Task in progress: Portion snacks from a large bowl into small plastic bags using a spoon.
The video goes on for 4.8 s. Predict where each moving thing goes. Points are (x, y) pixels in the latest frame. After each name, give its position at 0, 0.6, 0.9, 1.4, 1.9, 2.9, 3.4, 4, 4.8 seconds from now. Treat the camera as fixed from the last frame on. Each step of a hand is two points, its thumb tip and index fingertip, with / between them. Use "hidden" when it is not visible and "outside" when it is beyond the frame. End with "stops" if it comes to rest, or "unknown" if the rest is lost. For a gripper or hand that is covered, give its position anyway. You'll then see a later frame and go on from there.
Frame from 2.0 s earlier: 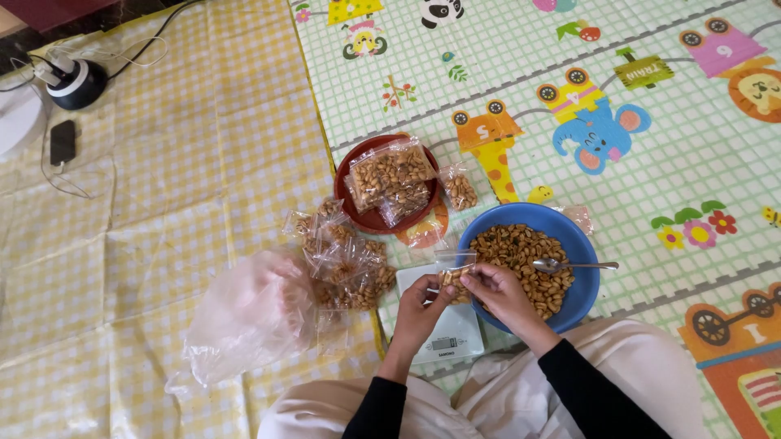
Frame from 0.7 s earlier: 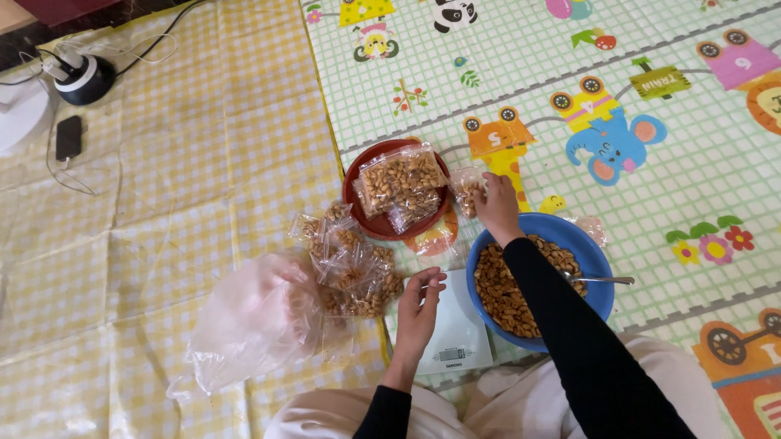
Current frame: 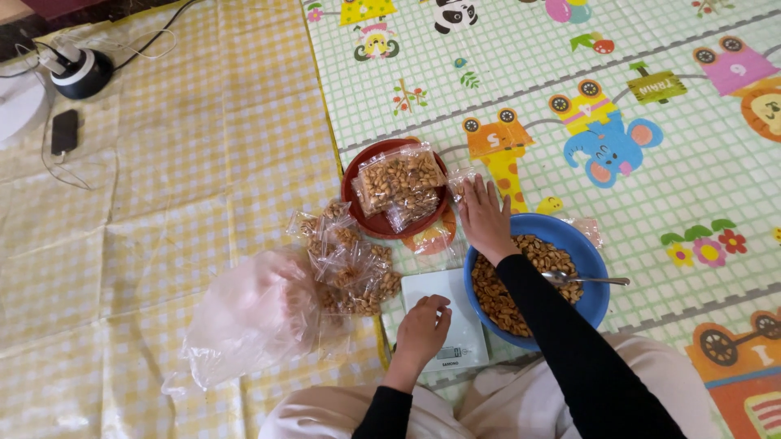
small zip bag of snacks: (461, 187) (461, 203) stops
small zip bag of snacks: hidden hidden hidden (370, 299) (443, 334) stops
left hand: (446, 309)/(448, 304) (367, 308)/(349, 298) (371, 310)/(348, 300) (372, 306)/(367, 301) (433, 336)/(431, 323) (420, 318)/(429, 303) (422, 318)/(430, 305) (422, 310)/(422, 298) (419, 271)/(409, 246)
right hand: (461, 202)/(465, 178) (521, 271)/(514, 253) (530, 276)/(520, 258) (511, 276)/(502, 265) (460, 330)/(456, 330) (481, 305)/(484, 313) (481, 305)/(481, 312) stops

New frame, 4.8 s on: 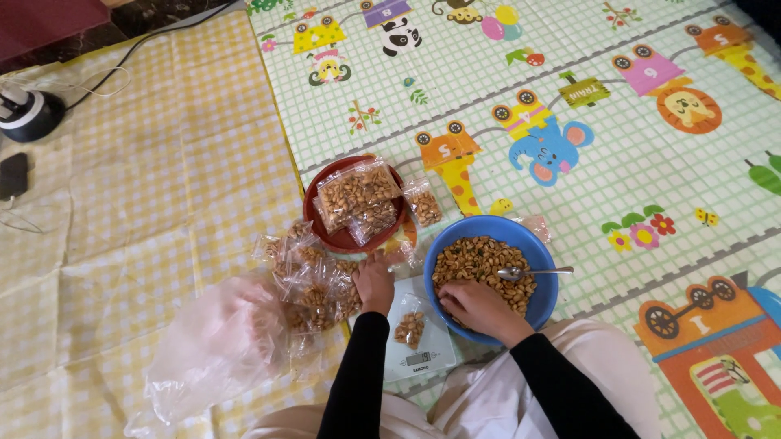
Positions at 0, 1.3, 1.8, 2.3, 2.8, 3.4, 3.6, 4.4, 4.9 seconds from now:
small zip bag of snacks: (410, 326) (410, 326) (410, 326) (410, 326) (415, 319) (416, 314) (421, 314) (402, 298) (390, 311)
metal spoon: (533, 272) (533, 272) (533, 272) (533, 272) (533, 272) (530, 268) (520, 263) (471, 261) (469, 265)
empty clear plastic bag: (395, 254) (396, 254) (319, 335) (319, 343) (318, 352) stops
left hand: (392, 275)/(380, 252) (396, 266)/(389, 262) (304, 336)/(311, 325) (365, 313)/(352, 300) (431, 325)/(401, 294) (423, 320)/(407, 294) (428, 322)/(413, 291) (393, 283)/(388, 271) (383, 290)/(401, 282)
right hand: (443, 299)/(442, 302) (441, 318)/(438, 305) (444, 311)/(450, 317) (444, 306)/(447, 308) (487, 267)/(492, 262) (543, 265)/(544, 258) (521, 257)/(519, 251) (479, 252)/(468, 252) (479, 252)/(469, 256)

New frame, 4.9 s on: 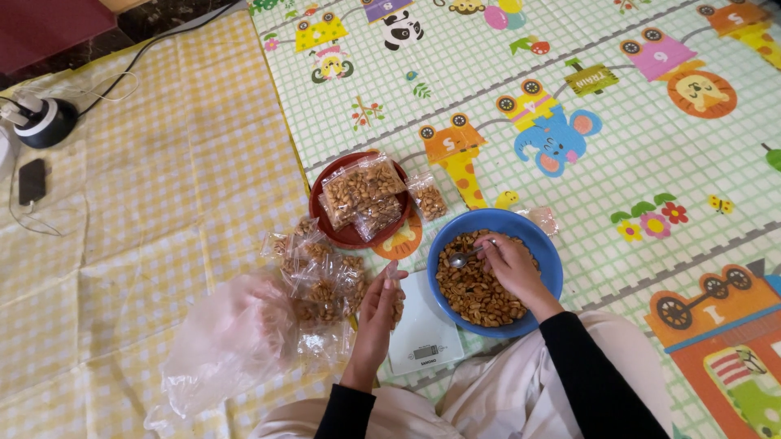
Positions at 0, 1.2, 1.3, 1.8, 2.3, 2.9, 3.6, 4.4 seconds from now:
small zip bag of snacks: (395, 301) (417, 296) (418, 294) (414, 291) (412, 289) (415, 290) (425, 294) (432, 291)
metal spoon: (473, 254) (462, 264) (457, 269) (508, 247) (535, 261) (539, 274) (508, 272) (508, 272)
left hand: (389, 281)/(407, 273) (436, 297)/(416, 266) (438, 297)/(416, 266) (434, 293)/(411, 264) (433, 291)/(408, 264) (436, 292)/(410, 263) (452, 302)/(419, 261) (435, 293)/(439, 288)
right hand: (485, 242)/(475, 247) (485, 250)/(467, 257) (480, 257)/(460, 263) (520, 232)/(511, 239) (542, 256)/(554, 265) (560, 248)/(575, 270) (444, 284)/(439, 284) (452, 276)/(450, 279)

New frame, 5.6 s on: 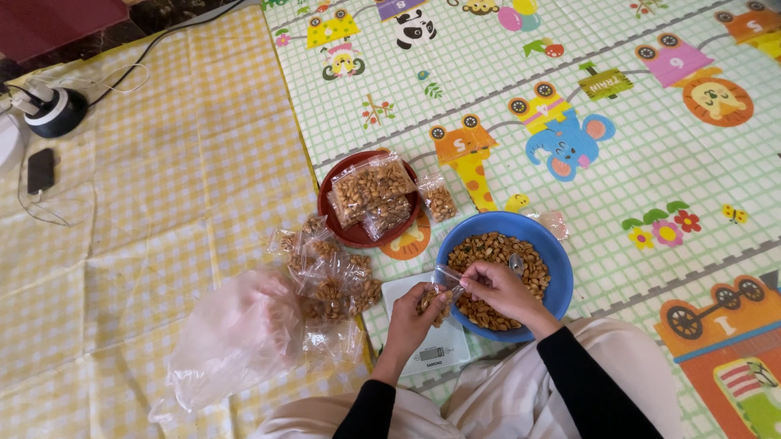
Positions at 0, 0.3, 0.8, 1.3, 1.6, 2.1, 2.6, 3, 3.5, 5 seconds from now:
right hand: (464, 282)/(464, 289) (466, 284)/(468, 289) (461, 279)/(460, 287) (461, 281)/(460, 289) (460, 278)/(458, 287) (457, 281)/(456, 284) (455, 278)/(450, 280) (443, 289)/(439, 292) (439, 286)/(438, 291) (448, 284)/(445, 290)

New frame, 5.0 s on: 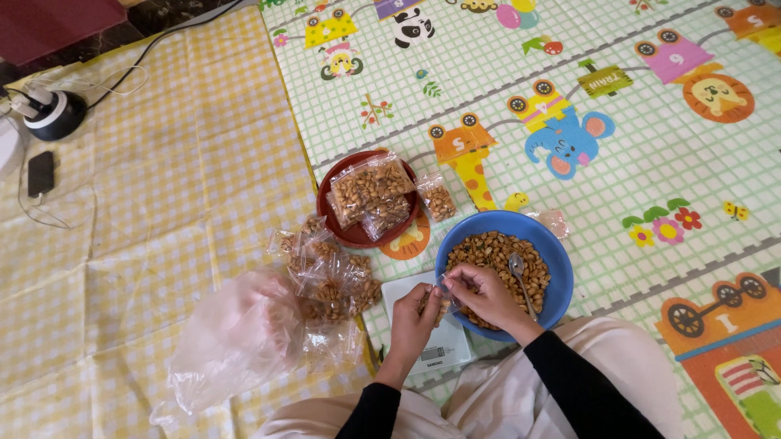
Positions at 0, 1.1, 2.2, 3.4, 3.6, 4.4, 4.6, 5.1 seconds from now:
small zip bag of snacks: (442, 301) (444, 301) (441, 283) stops
left hand: (434, 291)/(441, 300) (440, 292)/(445, 302) (448, 295)/(443, 273) (439, 289)/(431, 277) stops
right hand: (447, 283)/(444, 289) (448, 283)/(447, 286) (454, 274)/(453, 276) (444, 286)/(443, 285) (443, 284)/(438, 284) (442, 287)/(442, 289) (445, 285)/(448, 292) (440, 293)/(455, 305)

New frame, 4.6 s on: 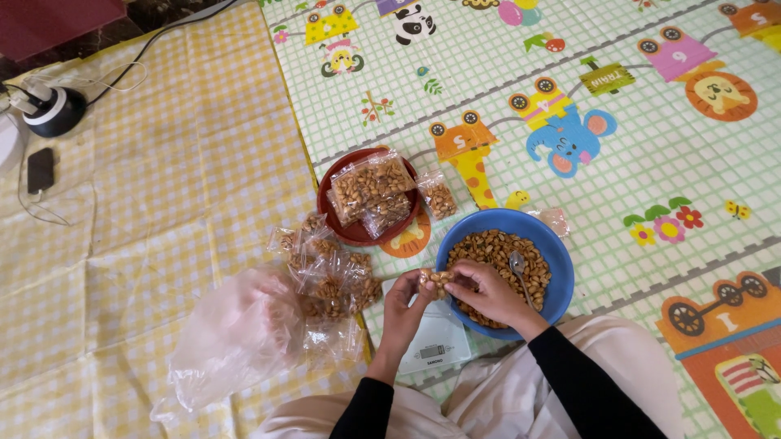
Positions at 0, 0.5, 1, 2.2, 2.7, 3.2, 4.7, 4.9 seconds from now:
small zip bag of snacks: (436, 283) (436, 281) (437, 282) (440, 278) (440, 272) (437, 269) (447, 294) (445, 295)
left hand: (435, 282)/(431, 269) (435, 282)/(431, 271) (436, 283)/(434, 273) (438, 287)/(432, 271) (438, 298)/(427, 265) (440, 289)/(427, 265) (446, 293)/(446, 286) (445, 293)/(445, 285)
right hand: (445, 283)/(448, 290) (440, 291)/(456, 303) (440, 287)/(444, 296) (448, 286)/(460, 296) (443, 287)/(450, 284) (449, 281)/(440, 270) (452, 278)/(452, 284) (452, 276)/(455, 283)

